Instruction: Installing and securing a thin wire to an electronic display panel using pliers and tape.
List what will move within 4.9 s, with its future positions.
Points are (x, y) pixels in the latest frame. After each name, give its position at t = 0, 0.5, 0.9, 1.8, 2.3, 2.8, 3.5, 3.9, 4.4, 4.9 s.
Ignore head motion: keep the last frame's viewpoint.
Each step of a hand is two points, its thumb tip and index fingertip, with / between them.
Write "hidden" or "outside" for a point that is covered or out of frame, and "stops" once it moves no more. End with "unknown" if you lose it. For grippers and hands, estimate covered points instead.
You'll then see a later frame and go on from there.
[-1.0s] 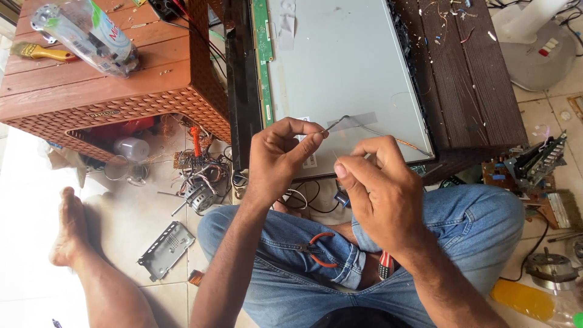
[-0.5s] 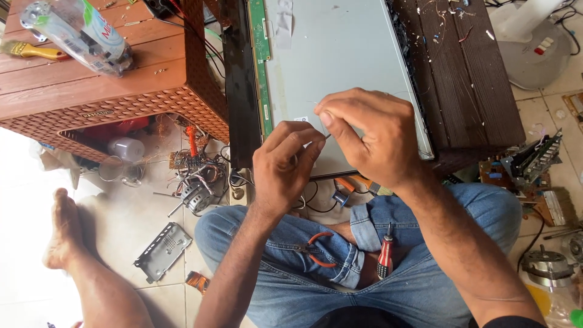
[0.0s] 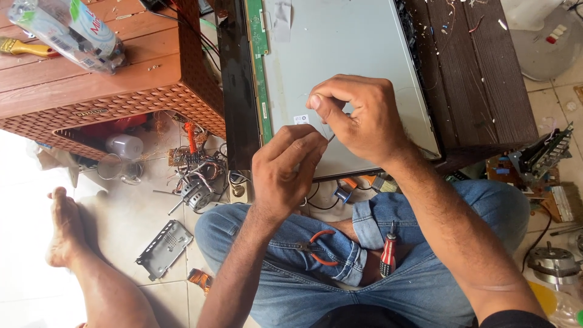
thin dark wire: (332, 138) (335, 137) (354, 110) (350, 110) (330, 137) (329, 134) (356, 114) (353, 113) (346, 114) (326, 141)
left hand: (322, 141)/(329, 141) (325, 139)/(332, 142) (326, 145)/(325, 136) (326, 139)/(323, 133) (322, 139)/(324, 137) (322, 138)/(331, 139) (326, 139)/(313, 128) (325, 137)/(312, 126) (326, 140)/(321, 137) (322, 146)/(321, 142)
right hand: (315, 91)/(313, 110) (312, 99)/(316, 114) (335, 155)/(343, 141) (347, 160)/(336, 165) (327, 105)/(319, 115) (313, 99)/(312, 113) (315, 155)/(331, 147) (340, 155)/(330, 159) (347, 142)/(340, 144) (334, 128)/(333, 131)

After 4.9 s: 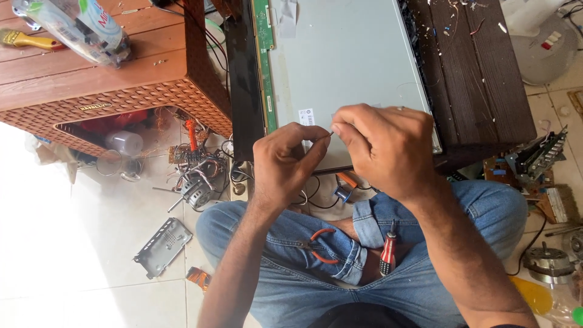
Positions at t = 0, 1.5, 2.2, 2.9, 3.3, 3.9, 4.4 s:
thin dark wire: (331, 134) (331, 130) (354, 109) (351, 107) (327, 129) (327, 128) (349, 107)
left hand: (327, 139)/(326, 136) (322, 133)/(330, 136) (327, 135)/(323, 133) (326, 134)/(325, 128) (321, 133)/(323, 129) (320, 134)/(327, 133) (318, 130)/(308, 128)
right hand: (339, 121)/(338, 124) (316, 110)/(320, 113) (319, 142)/(336, 136) (349, 141)/(341, 149) (328, 104)/(319, 112) (313, 105)/(311, 110) (328, 134)/(336, 128)

